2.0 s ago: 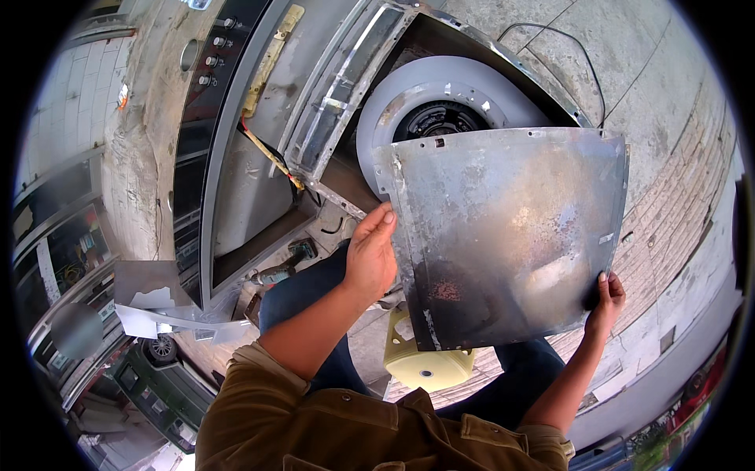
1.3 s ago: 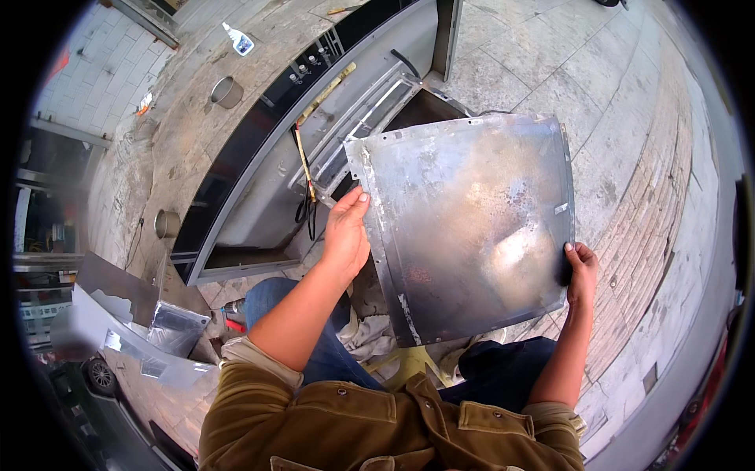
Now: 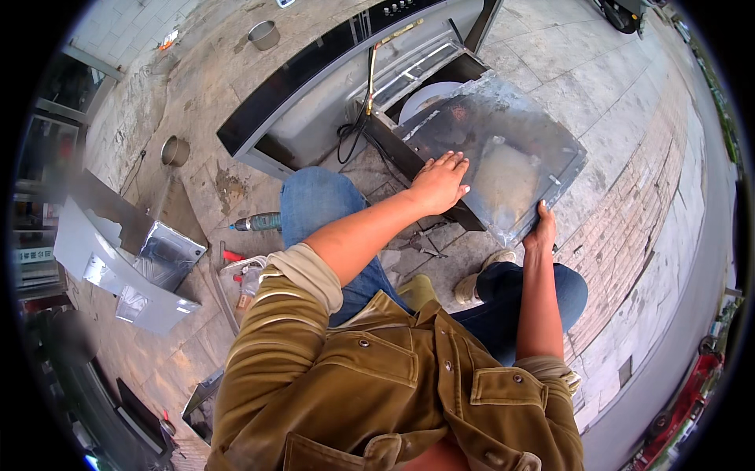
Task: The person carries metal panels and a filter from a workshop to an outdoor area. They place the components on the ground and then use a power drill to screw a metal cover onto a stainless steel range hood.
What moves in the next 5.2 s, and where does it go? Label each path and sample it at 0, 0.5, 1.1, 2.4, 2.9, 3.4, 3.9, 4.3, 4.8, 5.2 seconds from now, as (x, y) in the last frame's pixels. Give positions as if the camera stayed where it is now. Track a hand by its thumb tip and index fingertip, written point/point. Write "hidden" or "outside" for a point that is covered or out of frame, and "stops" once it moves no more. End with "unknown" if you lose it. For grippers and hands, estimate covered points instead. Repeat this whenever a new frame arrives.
stained square metal cover panel: (495, 153) (479, 140) (473, 136) (484, 132) (514, 130) (500, 133) (482, 133) stops
right hand: (540, 201)/(539, 194) (524, 184)/(522, 177) (516, 186)/(518, 178) (510, 183)/(516, 174) (525, 171)/(525, 156) (532, 167)/(526, 158) (512, 183)/(513, 179) (513, 191)/(513, 185) (510, 187)/(512, 182) (510, 186)/(512, 178)

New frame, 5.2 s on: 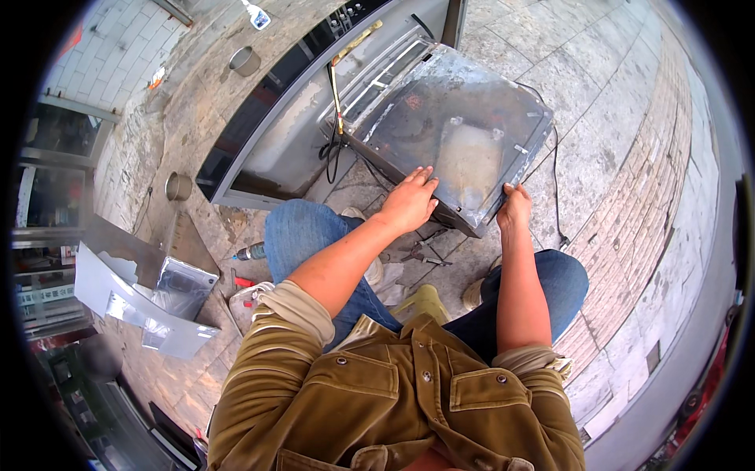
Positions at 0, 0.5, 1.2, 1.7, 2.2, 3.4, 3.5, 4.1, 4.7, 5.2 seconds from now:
stained square metal cover panel: (458, 132) (466, 129) (525, 129) (516, 137) (486, 142) (463, 135) (462, 134) (456, 132) stops
left hand: (434, 201)/(434, 179) (434, 188)/(436, 167) (430, 86)/(423, 47) (425, 21)/outside (393, 104)/(391, 102) (428, 169)/(425, 171) (428, 169)/(424, 171) (425, 172)/(423, 179) (423, 179)/(415, 192) (422, 179)/(415, 192)
right hand: (505, 185)/(506, 176) (506, 179)/(508, 167) (562, 192)/(565, 170) (577, 215)/(579, 189) (621, 215)/(623, 207) (528, 166)/(533, 152) (527, 165)/(532, 152) (521, 164)/(526, 152) (514, 165)/(528, 162) (514, 167)/(530, 164)

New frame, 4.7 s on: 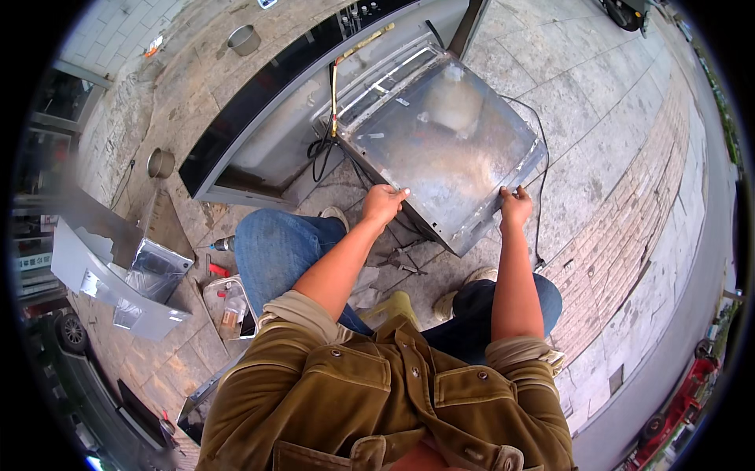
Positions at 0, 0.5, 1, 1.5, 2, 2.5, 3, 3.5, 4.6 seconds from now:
left hand: (409, 192)/(400, 203) (409, 192)/(400, 204) (406, 192)/(399, 202) (408, 195)/(402, 199) (407, 194)/(402, 199) (395, 183)/(379, 175) (413, 173)/(393, 144) (408, 175)/(392, 146) (302, 50)/(286, 38)
right hand: (503, 188)/(517, 187) (503, 190)/(519, 189) (499, 189)/(514, 189) (469, 217)/(482, 217) (469, 218)/(484, 224) (487, 211)/(493, 215) (497, 201)/(513, 198) (481, 185)/(513, 179) (498, 177)/(524, 177)

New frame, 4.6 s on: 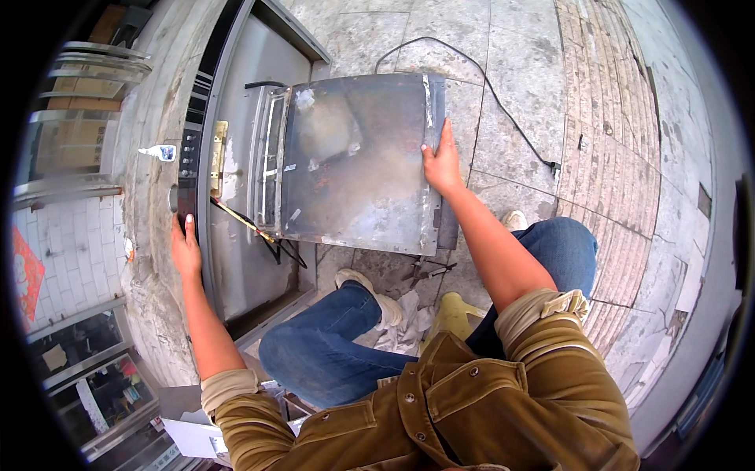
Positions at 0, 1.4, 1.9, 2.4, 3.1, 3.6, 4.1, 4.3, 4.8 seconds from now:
stained square metal cover panel: (360, 159) (367, 164) (366, 163) (369, 158) (370, 157) (337, 179) stops
right hand: (425, 145)/(450, 120) (437, 140)/(446, 133) (437, 139)/(453, 139) (436, 140)/(456, 138) (434, 141)/(454, 135) (372, 126)/(390, 83) (303, 219)/(291, 174) (262, 275)/(234, 245) (284, 324)/(269, 313)

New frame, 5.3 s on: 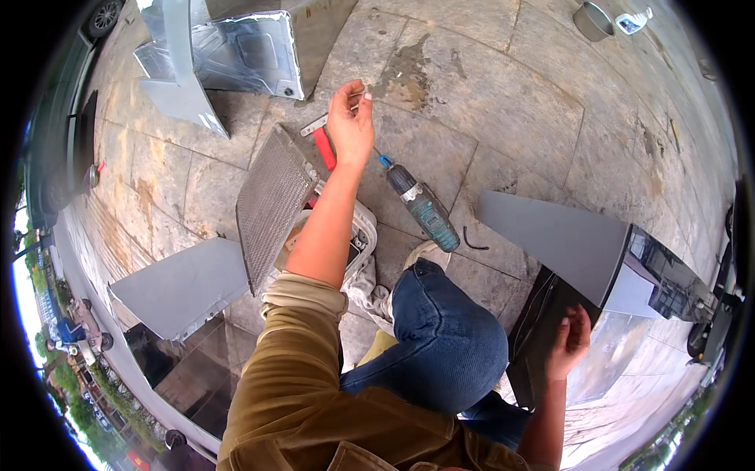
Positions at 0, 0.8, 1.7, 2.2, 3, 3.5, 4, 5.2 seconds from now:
small screws: hidden (392, 77) hidden hidden (369, 46) (395, 58) (420, 71) hidden
left hand: (363, 97)/(354, 87) (394, 94)/(398, 90) (384, 33)/(392, 32) (410, 115)/(403, 109) (373, 47)/(372, 53) (387, 66)/(377, 70) (419, 67)/(417, 66) (414, 73)/(408, 71)
right hand: (571, 326)/(582, 311) (673, 293)/(683, 262) (678, 293)/(687, 265) (678, 293)/(685, 264) (682, 295)/(687, 266) (682, 303)/(689, 273) (684, 302)/(690, 273) (678, 309)/(692, 277)

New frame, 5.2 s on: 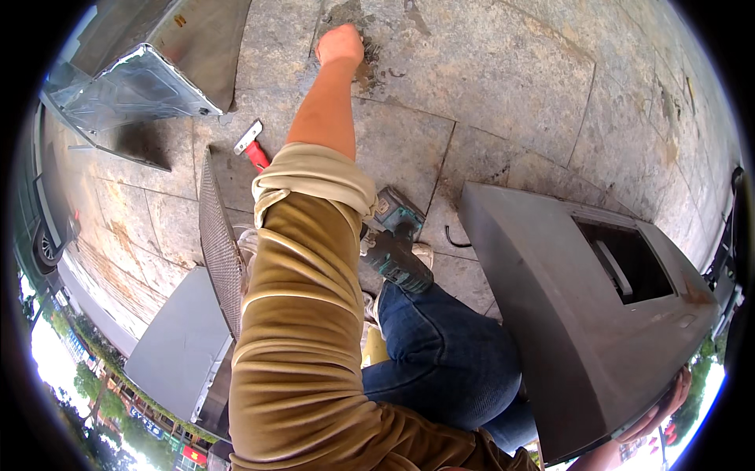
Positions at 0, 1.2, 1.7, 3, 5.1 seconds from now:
teal cordless power drill: (395, 254) (395, 254) (395, 254) (371, 226) (524, 451)
left hand: (360, 36)/(352, 35) (340, 41)/(333, 41) (350, 43)/(341, 44) (352, 181)/(346, 197) (559, 391)/(560, 388)
right hand: (650, 412)/(683, 372) (654, 408)/(681, 369) (655, 410)/(682, 368) (529, 452)/(535, 449) (513, 470)/(522, 456)

